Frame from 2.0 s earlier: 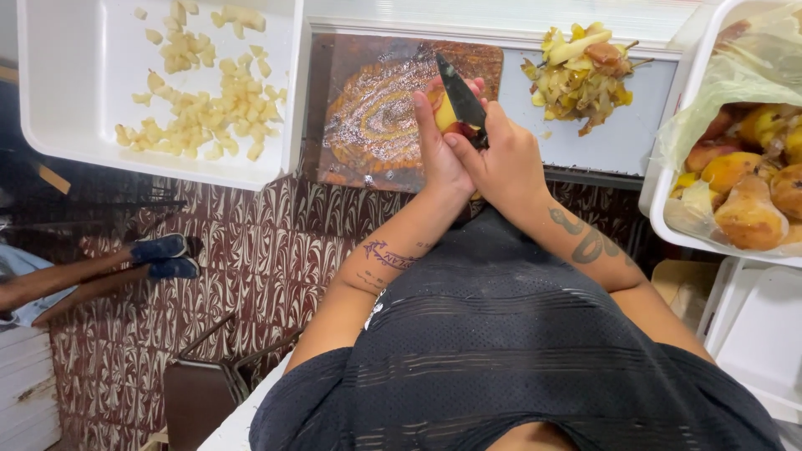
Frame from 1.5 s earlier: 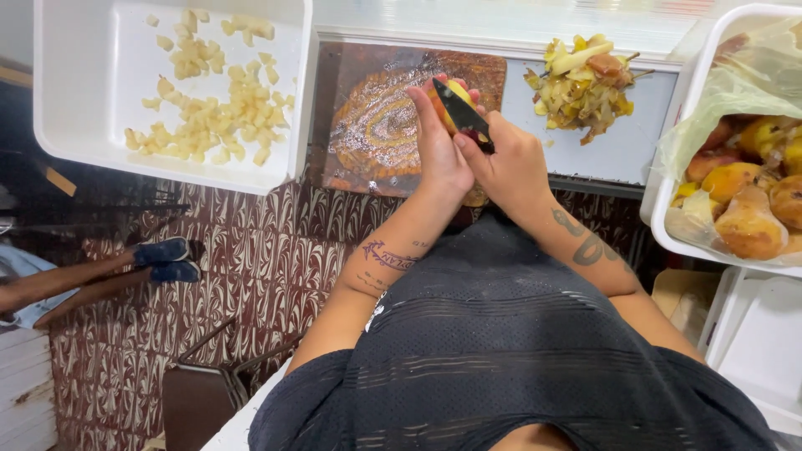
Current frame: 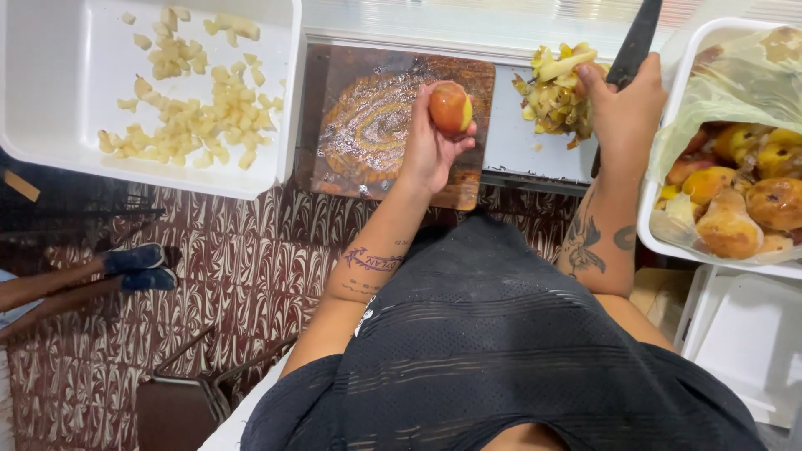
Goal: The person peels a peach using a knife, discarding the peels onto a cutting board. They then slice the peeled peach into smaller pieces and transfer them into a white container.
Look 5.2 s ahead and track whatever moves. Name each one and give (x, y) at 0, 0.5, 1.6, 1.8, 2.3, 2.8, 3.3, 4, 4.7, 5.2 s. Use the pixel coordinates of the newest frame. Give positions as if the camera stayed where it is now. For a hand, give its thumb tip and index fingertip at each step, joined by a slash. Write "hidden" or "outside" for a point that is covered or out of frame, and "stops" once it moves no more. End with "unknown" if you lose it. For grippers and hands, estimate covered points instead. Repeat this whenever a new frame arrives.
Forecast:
knife with dark blade and wooden handle: (632, 53) (431, 96) (334, 100) (348, 77) (359, 93) (350, 97) (357, 96) (386, 122) (589, 58) (610, 63)
peach: (450, 109) (407, 126) (311, 115) (321, 107) (339, 121) (343, 112) (347, 98) (382, 81) (407, 84) (410, 88)
left hand: (428, 87)/(457, 87) (364, 112)/(419, 103) (261, 113)/(330, 82) (261, 102)/(331, 79) (284, 99)/(360, 90) (288, 100)/(357, 79) (296, 79)/(358, 73) (333, 53)/(389, 67) (395, 56)/(419, 74) (394, 60)/(424, 76)
right hand: (581, 64)/(620, 74) (394, 161)/(446, 131) (327, 146)/(367, 127) (330, 139)/(372, 114) (341, 158)/(388, 110) (345, 141)/(385, 115) (353, 125)/(394, 108) (374, 131)/(421, 122) (593, 60)/(591, 117) (619, 62)/(618, 112)

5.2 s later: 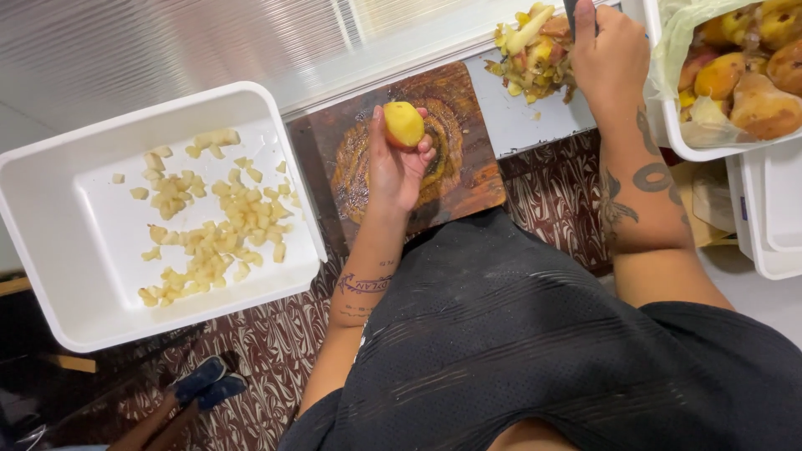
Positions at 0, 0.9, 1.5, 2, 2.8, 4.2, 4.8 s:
knife with dark blade and wooden handle: (573, 13) (505, 80) (403, 139) (408, 142) (495, 58) (559, 17) (576, 14)
peach: (402, 124) (403, 143) (396, 172) (398, 166) (460, 106) (458, 113) (466, 117)
left hand: (379, 108)/(408, 107) (374, 126)/(410, 117) (379, 167)/(397, 148) (381, 156)/(397, 143) (447, 100)/(453, 83) (442, 116)/(447, 100) (450, 116)/(455, 101)
right hand: (583, 9)/(600, 51) (478, 141)/(492, 104) (395, 204)/(385, 135) (403, 188)/(442, 155) (470, 107)/(488, 83) (545, 45)/(571, 45) (566, 25)/(577, 19)

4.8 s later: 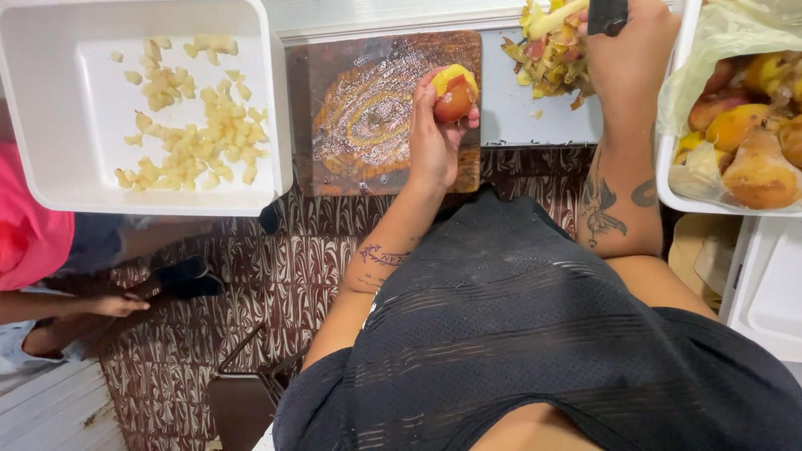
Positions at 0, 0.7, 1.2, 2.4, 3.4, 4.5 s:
knife with dark blade and wooden handle: (606, 15) (449, 93) (370, 101) (265, 141) (246, 163) (348, 134)
peach: (454, 94) (424, 109) (355, 127) (259, 151) (247, 176) (311, 123)
left hand: (435, 88)/(449, 74) (397, 95)/(420, 85) (329, 120)/(344, 107) (232, 157)/(249, 123) (229, 174)/(238, 149) (275, 124)/(291, 102)
right hand: (594, 24)/(606, 21) (432, 145)/(462, 126) (364, 154)/(382, 124) (258, 176)/(275, 154) (239, 199)/(276, 180) (337, 156)/(374, 157)

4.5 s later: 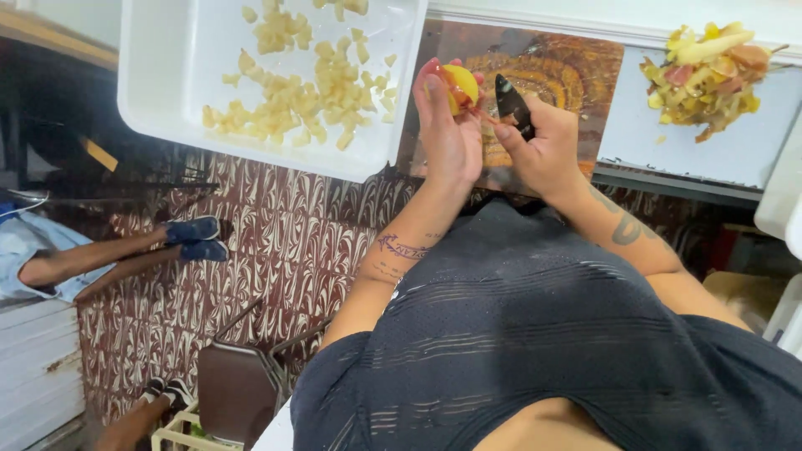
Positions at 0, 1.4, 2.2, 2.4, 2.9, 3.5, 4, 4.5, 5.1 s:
knife with dark blade and wooden handle: (511, 106) (634, 110) (600, 101) (578, 105) (528, 131) (534, 138) (535, 134) (530, 127) (534, 121)
peach: (459, 90) (604, 135) (580, 132) (557, 134) (520, 151) (523, 151) (520, 154) (527, 142) (518, 132)
left hand: (431, 81)/(437, 64) (595, 113)/(611, 112) (574, 111)/(591, 107) (549, 116)/(567, 108) (504, 135)/(525, 125) (506, 137)/(527, 124) (492, 139)/(516, 123) (509, 115)/(529, 116) (492, 105)/(518, 86)
right hand: (501, 126)/(521, 137) (583, 174)/(620, 135) (562, 164)/(614, 137) (546, 163)/(591, 140) (517, 173)/(555, 154) (525, 171)/(554, 161) (532, 182)/(530, 116) (526, 167)/(564, 153) (549, 158)/(540, 142)

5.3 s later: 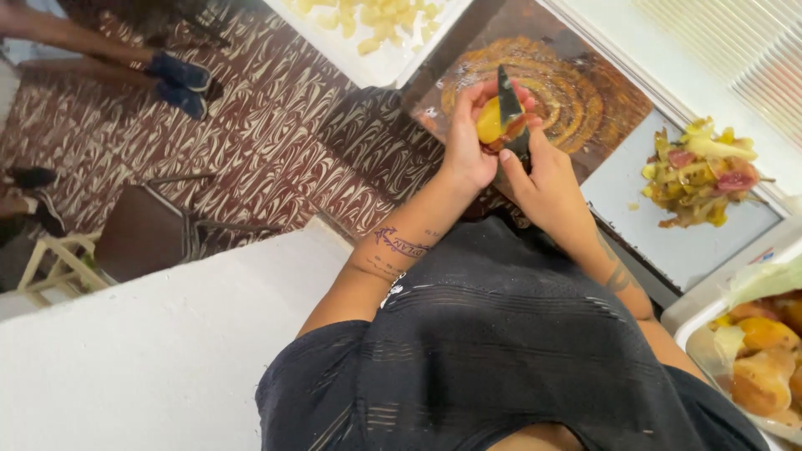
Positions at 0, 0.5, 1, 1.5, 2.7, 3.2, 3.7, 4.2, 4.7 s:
knife with dark blade and wooden handle: (511, 113) (460, 99) (413, 124) (422, 127) (513, 101) (510, 99) (514, 108) (524, 112) (557, 93)
peach: (495, 121) (443, 110) (389, 148) (397, 138) (504, 100) (512, 96) (524, 110) (511, 113) (524, 97)
left hand: (485, 84)/(515, 84) (426, 99)/(425, 75) (364, 113)/(381, 126) (368, 104)/(384, 119) (497, 56)/(516, 75) (491, 55)/(522, 76) (497, 79)/(534, 93) (482, 82)/(521, 87) (519, 57)/(535, 80)
right hand: (506, 152)/(511, 124) (458, 144)/(450, 143) (413, 162)/(426, 167) (429, 163)/(445, 170) (514, 139)/(535, 162) (513, 140)/(533, 161) (518, 148)/(535, 170) (521, 135)/(539, 167) (546, 118)/(540, 163)

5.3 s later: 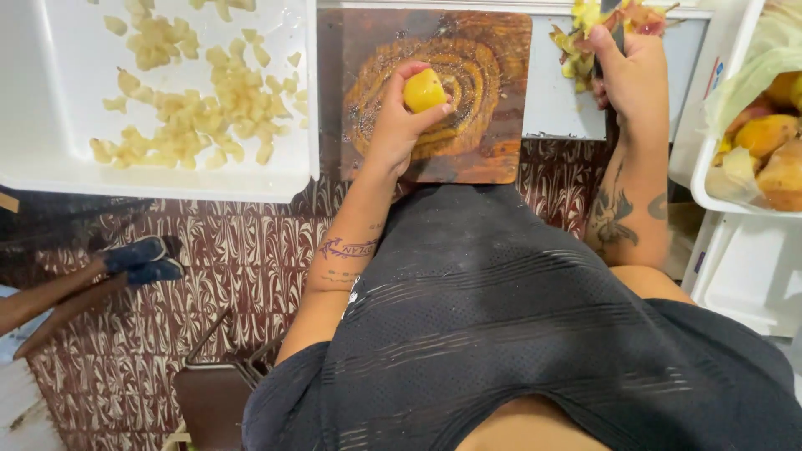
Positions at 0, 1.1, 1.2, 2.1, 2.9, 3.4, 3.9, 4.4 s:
knife with dark blade and wooden handle: (613, 25) (501, 115) (458, 126) (442, 107) (445, 114) (440, 108) (440, 105) (431, 98)
left hand: (451, 111)/(430, 70) (446, 125)/(428, 86) (439, 123)/(426, 84) (435, 124)/(426, 105) stops
right hand: (592, 23)/(593, 63) (499, 151)/(487, 149) (480, 182)/(464, 173) (471, 155)/(460, 118) (485, 157)/(463, 127) (481, 151)/(461, 125) (480, 156)/(461, 121) (467, 154)/(452, 113)

